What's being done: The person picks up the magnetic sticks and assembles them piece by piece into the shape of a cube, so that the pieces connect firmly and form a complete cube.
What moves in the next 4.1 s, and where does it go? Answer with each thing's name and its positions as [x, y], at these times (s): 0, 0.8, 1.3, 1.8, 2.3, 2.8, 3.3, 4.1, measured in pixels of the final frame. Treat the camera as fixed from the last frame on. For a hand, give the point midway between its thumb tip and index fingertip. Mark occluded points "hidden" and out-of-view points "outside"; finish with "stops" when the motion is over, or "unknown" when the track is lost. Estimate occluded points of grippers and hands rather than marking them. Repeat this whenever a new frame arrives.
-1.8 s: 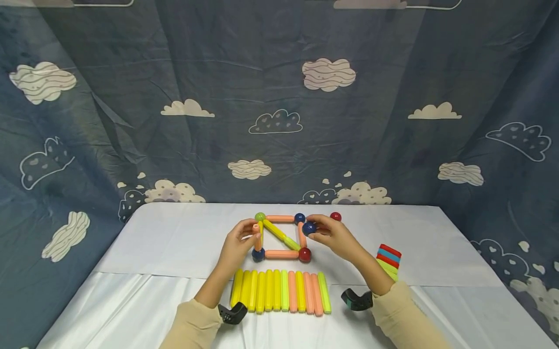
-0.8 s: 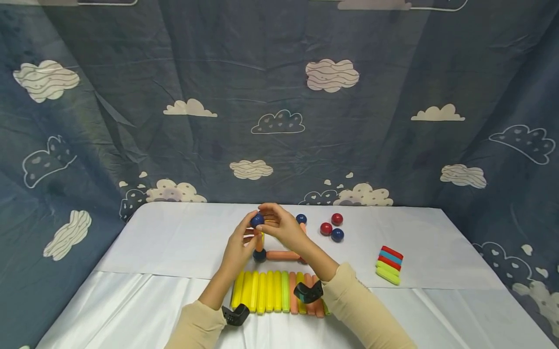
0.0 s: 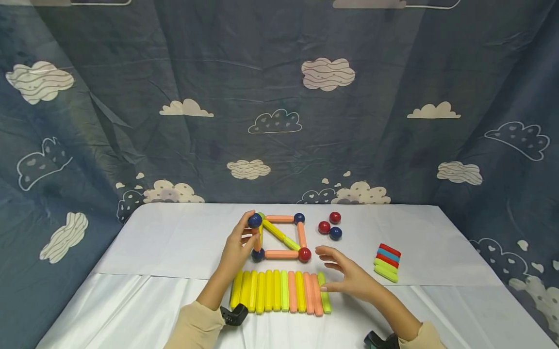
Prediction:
long lime green stick: [324, 293] [323, 289] [304, 242] [282, 223] [283, 222] [283, 219] [283, 220] hidden
blue magnetic ball: [335, 234] [335, 234] [335, 234] [335, 234] [335, 234] [335, 234] [336, 232] [314, 218]
left hand: [266, 222] [267, 218] [267, 219] [266, 219] [273, 218] [281, 220] [281, 220] unknown
right hand: [324, 265] [326, 279] [310, 242] [289, 224] [291, 222] [302, 220] [338, 226] [321, 215]

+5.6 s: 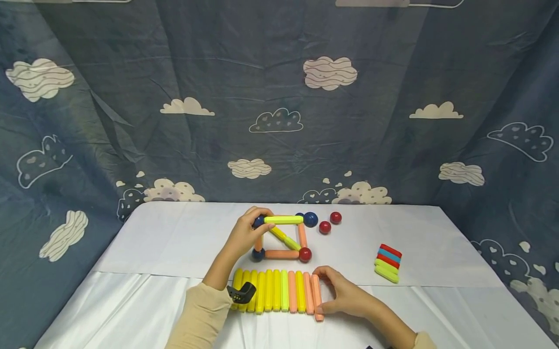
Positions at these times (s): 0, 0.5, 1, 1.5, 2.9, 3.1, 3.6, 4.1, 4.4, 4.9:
long pink stick: [317, 297] [318, 265] [310, 238] stops
long yellow stick: [238, 281] [238, 281] [238, 281] [238, 281] [235, 290] [231, 291] [230, 265] [231, 257] [237, 256] [272, 251]
short lime green stick: [386, 274] [386, 274] [386, 274] [386, 274] [384, 273] [381, 274] [361, 268] [307, 255] [297, 252] [297, 252]
left hand: [281, 220] [282, 220] [281, 220] [281, 218] [251, 278] [249, 279] [241, 252] [240, 250] [245, 252] [277, 248]
right hand: [320, 287] [322, 252] [317, 233] [315, 229] [378, 263] [382, 270] [361, 266] [312, 255] [301, 254] [299, 253]

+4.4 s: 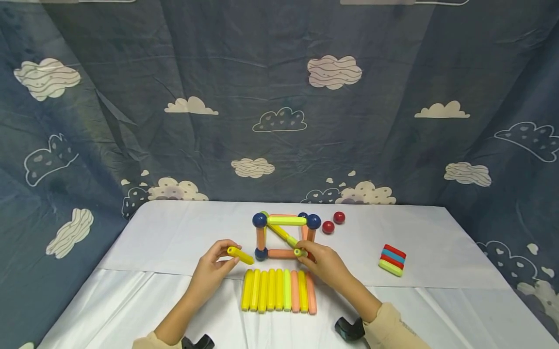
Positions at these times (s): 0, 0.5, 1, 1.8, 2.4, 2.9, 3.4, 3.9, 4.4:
blue magnetic ball: [259, 220] [259, 220] [259, 220] [261, 220] [259, 222] [260, 223] [257, 211] [260, 195] [260, 194]
long lime green stick: [286, 220] [286, 220] [286, 220] [286, 220] [286, 220] [286, 221] [281, 216] [273, 207] [273, 206]
blue magnetic ball: [314, 221] [314, 221] [314, 221] [314, 221] [314, 221] [312, 219] [306, 222] [290, 223] [288, 223]
long pink stick: [311, 236] [311, 236] [311, 236] [311, 236] [311, 236] [310, 237] [303, 241] [287, 242] [285, 241]
long yellow stick: [240, 255] [275, 251] [286, 249] [281, 239] [279, 236] [279, 236] [274, 229] [268, 217] [268, 218]
short lime green stick: [300, 252] [299, 252] [302, 252] [299, 248] [296, 245] [298, 248] [291, 246] [278, 241] [276, 240]
left hand: [248, 251] [280, 248] [291, 247] [280, 224] [277, 220] [278, 223] [273, 212] [269, 198] [268, 200]
right hand: [304, 253] [302, 253] [300, 252] [295, 246] [294, 242] [317, 222] [309, 225] [295, 225] [315, 227]

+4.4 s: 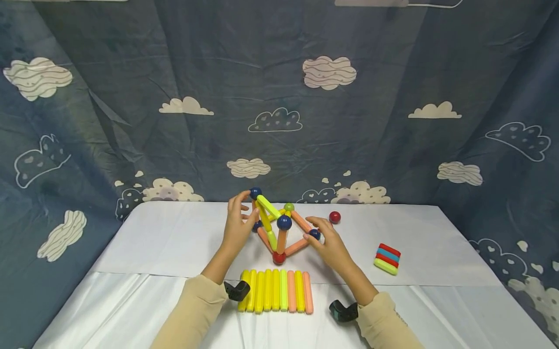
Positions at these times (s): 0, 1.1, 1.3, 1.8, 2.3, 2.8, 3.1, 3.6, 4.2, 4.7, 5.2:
blue magnetic ball: [256, 194] [267, 183] stops
blue magnetic ball: [284, 223] [270, 218] stops
long pink stick: [281, 241] [270, 238] stops
long pink stick: [307, 293] [307, 293] [307, 293] [307, 293] [311, 300] [308, 247] [298, 222] stops
left hand: [264, 200] [283, 218] [282, 218] [284, 218] [282, 217] [282, 216] [282, 217] [292, 217] stops
right hand: [311, 227] [318, 249] [318, 250] [313, 266] [319, 292] [317, 248] [311, 224] [308, 220] [330, 222] [332, 227] [333, 217]

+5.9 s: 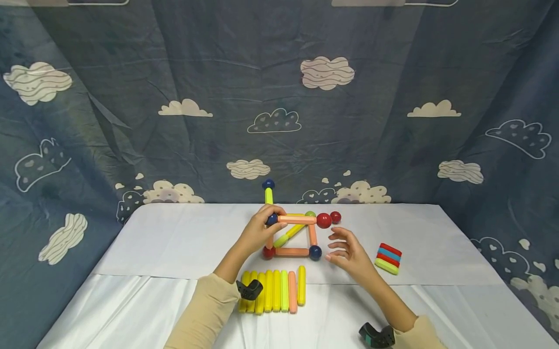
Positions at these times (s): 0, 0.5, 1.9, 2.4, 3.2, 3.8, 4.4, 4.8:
long yellow stick: [301, 285] [302, 285] [318, 238] stops
long yellow stick: [245, 278] [245, 278] [245, 278] [245, 278] [242, 294] [237, 273] [245, 255] [272, 250]
short lime green stick: [387, 266] [387, 266] [387, 266] [387, 266] [383, 268] [343, 260] [308, 249] [306, 249]
left hand: [294, 219] [294, 219] [293, 219] [281, 213] [259, 284] [249, 257] [252, 249] [276, 247]
right hand: [335, 240] [308, 272] [325, 230] [338, 226] [384, 266] [345, 259] [313, 250] [310, 249]

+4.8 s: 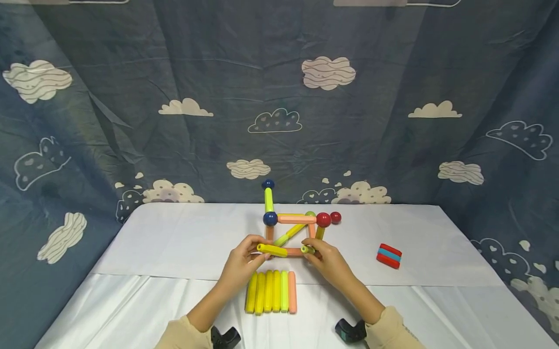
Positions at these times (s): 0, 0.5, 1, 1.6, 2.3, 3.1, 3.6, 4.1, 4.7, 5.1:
magnetic stick and ball frame: [291, 232] [291, 232] [291, 232] [291, 232] [292, 231] [292, 231] [292, 231] [292, 231] [287, 225] [292, 220]
blue magnetic ball: [268, 184] [268, 184] [268, 184] [268, 184] [268, 184] [268, 184] [268, 184] [267, 184] [282, 179] [300, 177]
long lime green stick: [269, 200] [269, 200] [269, 200] [269, 200] [269, 200] [269, 200] [269, 200] [268, 199] [274, 192] [284, 186]
blue magnetic ball: [270, 219] [270, 219] [270, 219] [270, 219] [271, 219] [270, 218] [269, 219] [270, 219] [264, 207] [267, 196]
long pink stick: [269, 235] [269, 235] [269, 235] [269, 235] [269, 235] [269, 235] [269, 235] [270, 232] [265, 225] [269, 215]
long pink stick: [297, 219] [297, 219] [297, 219] [297, 219] [297, 219] [297, 219] [297, 219] [296, 218] [286, 215] [281, 209]
red magnetic ball: [323, 220] [323, 220] [323, 220] [323, 220] [323, 220] [323, 220] [323, 220] [321, 219] [310, 225] [298, 226]
long yellow stick: [320, 234] [320, 234] [320, 234] [320, 234] [320, 234] [320, 234] [320, 234] [319, 236] [307, 244] [296, 245]
long yellow stick: [273, 250] [292, 246] [285, 253] [294, 247] [291, 236] [288, 233] [288, 233] [288, 233] [279, 227] [277, 219]
short lime green stick: [307, 249] [310, 249] [307, 249] [309, 250] [308, 245] [306, 244] [305, 243] [306, 246] [297, 246] [288, 243]
left hand: [276, 248] [296, 242] [300, 245] [305, 244] [288, 224] [285, 220] [284, 220] [285, 220] [278, 209] [276, 198]
right hand: [311, 250] [311, 249] [311, 249] [308, 250] [305, 242] [303, 239] [303, 238] [325, 219] [317, 227] [303, 227]

